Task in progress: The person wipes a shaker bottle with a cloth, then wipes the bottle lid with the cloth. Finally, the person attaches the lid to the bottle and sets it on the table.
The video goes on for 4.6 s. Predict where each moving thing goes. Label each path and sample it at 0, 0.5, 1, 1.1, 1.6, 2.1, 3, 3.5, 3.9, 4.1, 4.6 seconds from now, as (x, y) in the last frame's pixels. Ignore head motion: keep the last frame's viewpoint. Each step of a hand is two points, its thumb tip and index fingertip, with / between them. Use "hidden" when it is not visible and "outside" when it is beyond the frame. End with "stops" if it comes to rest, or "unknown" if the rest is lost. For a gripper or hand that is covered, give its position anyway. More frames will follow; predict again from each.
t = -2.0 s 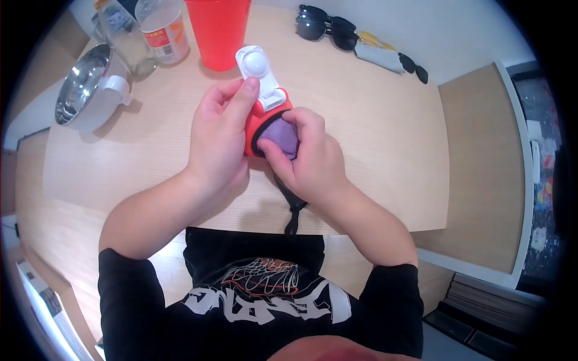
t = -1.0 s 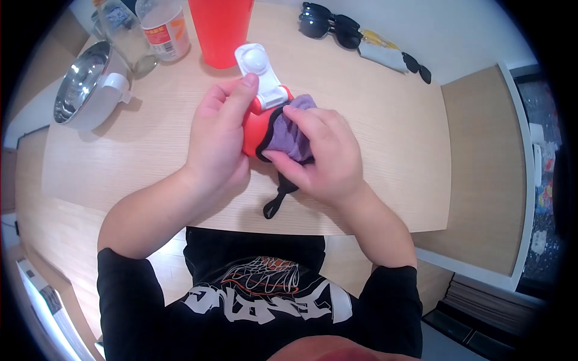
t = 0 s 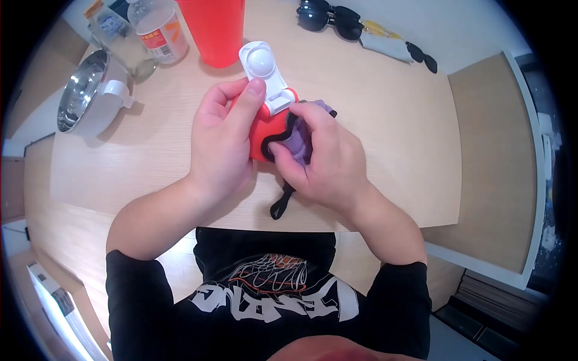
red shaker lid with white flip cap: (273, 125) (277, 138) (282, 145) (282, 146) (280, 141) (289, 144) (308, 107) (308, 112) (298, 112) (306, 131) (293, 122)
purple and gray cloth: (297, 143) (313, 129) (313, 136) (315, 142) (330, 147) (328, 143) (332, 150) (324, 166) (350, 109) (345, 140) (354, 111)
left hand: (253, 80)/(258, 83) (263, 86)/(269, 92) (283, 104)/(286, 99) (283, 113)/(293, 95) (265, 99)/(285, 86) (296, 147)/(306, 135) (311, 182)/(289, 89) (301, 183)/(291, 103) (302, 169)/(295, 102) (295, 187)/(304, 110) (293, 168)/(281, 90)
right hand: (276, 149)/(293, 108) (293, 133)/(319, 83) (294, 152)/(305, 91) (302, 153)/(296, 93) (335, 133)/(314, 93) (319, 167)/(295, 116) (299, 164)/(313, 90) (333, 157)/(323, 84) (363, 96)/(371, 64) (301, 169)/(315, 93) (340, 135)/(363, 83)

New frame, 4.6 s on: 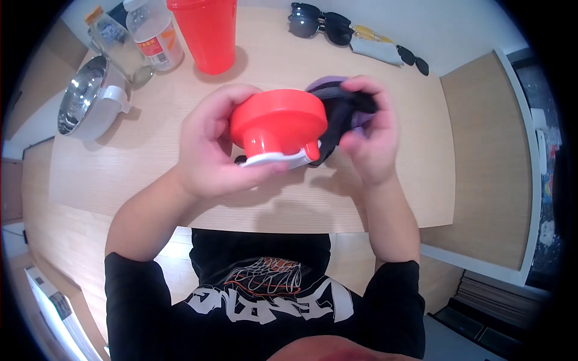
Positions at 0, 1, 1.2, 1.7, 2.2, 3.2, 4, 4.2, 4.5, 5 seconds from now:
red shaker lid with white flip cap: (279, 125) (277, 132) (278, 146) (276, 145) (283, 115) (260, 108) (299, 143) (302, 147) (309, 158) (310, 140)
purple and gray cloth: (340, 113) (364, 179) (318, 175) (311, 177) (299, 176) (323, 141) (356, 129) stops
left hand: (280, 168)/(268, 94) (291, 155)/(287, 116) (296, 176)/(292, 131) (294, 177)/(293, 124) (282, 143)/(274, 95) (271, 114)/(242, 73) (291, 179)/(305, 105) (292, 182)/(310, 110) (280, 185)/(314, 109) (291, 181)/(304, 98)
right hand: (325, 136)/(347, 85) (380, 164)/(393, 127) (307, 147)/(311, 109) (294, 150)/(300, 130) (293, 134)/(301, 118) (345, 103)/(354, 73) (271, 181)/(308, 93) (277, 184)/(307, 105) (287, 190)/(311, 114) (286, 186)/(316, 86)

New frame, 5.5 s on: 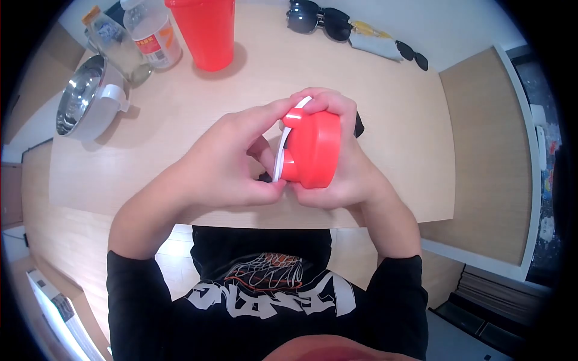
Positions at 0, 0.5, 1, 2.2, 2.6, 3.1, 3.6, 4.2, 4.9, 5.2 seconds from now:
red shaker lid with white flip cap: (311, 149) (345, 141) (332, 120) (267, 122) (268, 98) (267, 102) (259, 94) (278, 119) (261, 109) (275, 89)
purple and gray cloth: (359, 127) (359, 127) (359, 127) (297, 104) (313, 131) (281, 116) (313, 137) (276, 153) (322, 156) (327, 143)
left hand: (278, 187)/(302, 107) (267, 151)/(299, 104) (289, 177)/(311, 86) (296, 155)/(279, 96) (292, 150)/(244, 53) (281, 138)/(254, 62) (277, 139)/(247, 48) (281, 173)/(284, 77) (229, 102)/(278, 71) (292, 142)/(267, 69)
right hand: (296, 183)/(307, 106) (335, 194)/(333, 88) (301, 171)/(326, 71) (306, 145)/(299, 129) (318, 115)/(309, 100) (288, 140)/(282, 122) (335, 123)/(334, 105) (304, 162)/(289, 147) (341, 125)/(336, 107) (353, 100)/(357, 78)

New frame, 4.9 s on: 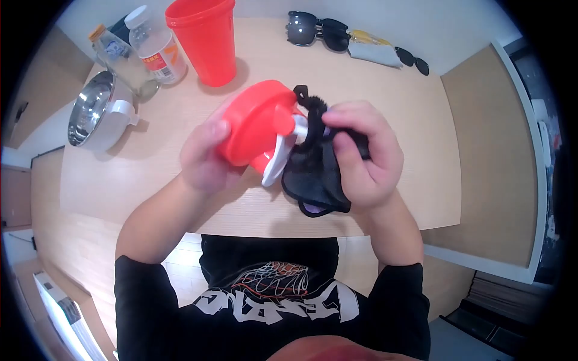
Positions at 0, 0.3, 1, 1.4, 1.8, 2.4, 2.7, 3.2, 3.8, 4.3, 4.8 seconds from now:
red shaker lid with white flip cap: (257, 125) (271, 105) (267, 103) (271, 105) (273, 109) (266, 101) (276, 107) (273, 108) (266, 104) (273, 108) (275, 115)
purple and gray cloth: (317, 167) (324, 154) (302, 155) (310, 156) (299, 161) (305, 175) (297, 174) (292, 166) (347, 132) (323, 144) (318, 160)
left hand: (226, 121)/(274, 87) (288, 154)/(264, 85) (279, 138)/(271, 88) (279, 137)/(273, 91) (262, 119)/(274, 91) (264, 121)/(265, 94) (269, 121)/(278, 93) (252, 116)/(269, 92) (241, 107)/(266, 82) (252, 119)/(266, 92) (273, 138)/(275, 106)
right hand: (334, 136)/(327, 119) (345, 111)/(348, 90) (304, 138)/(303, 117) (326, 131)/(320, 111) (312, 146)/(302, 129) (298, 151)/(288, 134) (321, 130)/(315, 109) (309, 151)/(297, 123) (386, 100)/(384, 93) (362, 123)/(358, 73) (326, 120)/(327, 102)

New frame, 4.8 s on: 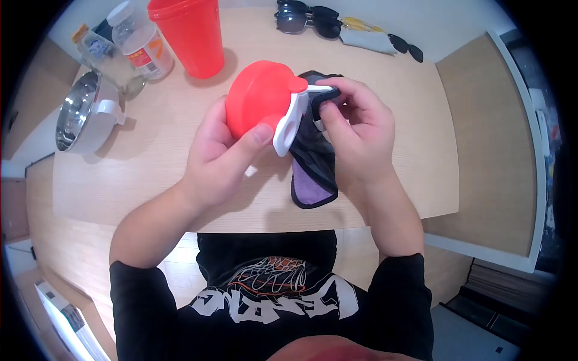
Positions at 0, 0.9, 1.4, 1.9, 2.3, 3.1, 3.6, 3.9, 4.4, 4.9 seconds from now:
red shaker lid with white flip cap: (265, 103) (279, 114) (271, 108) (282, 136) (257, 137) (282, 113) (284, 101) (278, 106) (285, 102) (272, 101)
purple and gray cloth: (312, 150) (316, 153) (367, 115) (329, 180) (313, 158) (317, 160) (317, 160) (314, 162) (306, 161) (301, 161)
left hand: (263, 128)/(264, 94) (282, 150)/(273, 130) (246, 137)/(262, 87) (254, 147)/(275, 114) (192, 99)/(262, 88) (280, 147)/(266, 75) (281, 141)/(264, 87) (281, 140)/(258, 79) (263, 126)/(271, 83) (248, 121)/(265, 82)
right hand: (319, 107)/(320, 88) (332, 93)/(332, 76) (410, 84)/(397, 61) (318, 103)/(293, 113) (300, 180)/(289, 155) (305, 130)/(299, 130) (309, 118)/(301, 117) (303, 128)/(298, 126) (293, 131)/(289, 124) (284, 155)/(278, 133)

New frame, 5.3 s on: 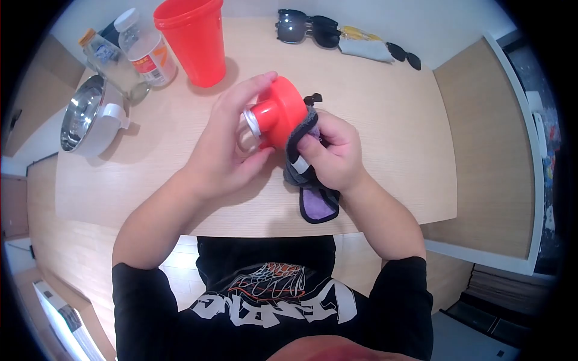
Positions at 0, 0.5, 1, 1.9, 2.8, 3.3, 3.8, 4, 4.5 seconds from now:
red shaker lid with white flip cap: (279, 114) (277, 121) (275, 107) (280, 108) (271, 113) (272, 114) (274, 115) (263, 126) (258, 124)
purple and gray cloth: (304, 167) (308, 166) (303, 165) (306, 166) (300, 165) (299, 165) (302, 162) (297, 159) (327, 129)
left hand: (273, 151)/(267, 75) (281, 151)/(274, 89) (273, 132)/(268, 92) (260, 120)/(255, 81) (251, 106)/(282, 112) (251, 103)/(268, 99) (266, 132)/(254, 81) (256, 118)/(266, 95) (219, 122)/(259, 81)
right hand: (296, 145)/(287, 135) (295, 128)/(288, 130) (292, 133)/(286, 126) (297, 136)/(290, 129) (291, 142)/(283, 129) (293, 148)/(284, 135) (290, 155)/(286, 140) (286, 162)/(281, 147) (362, 112)/(348, 86)

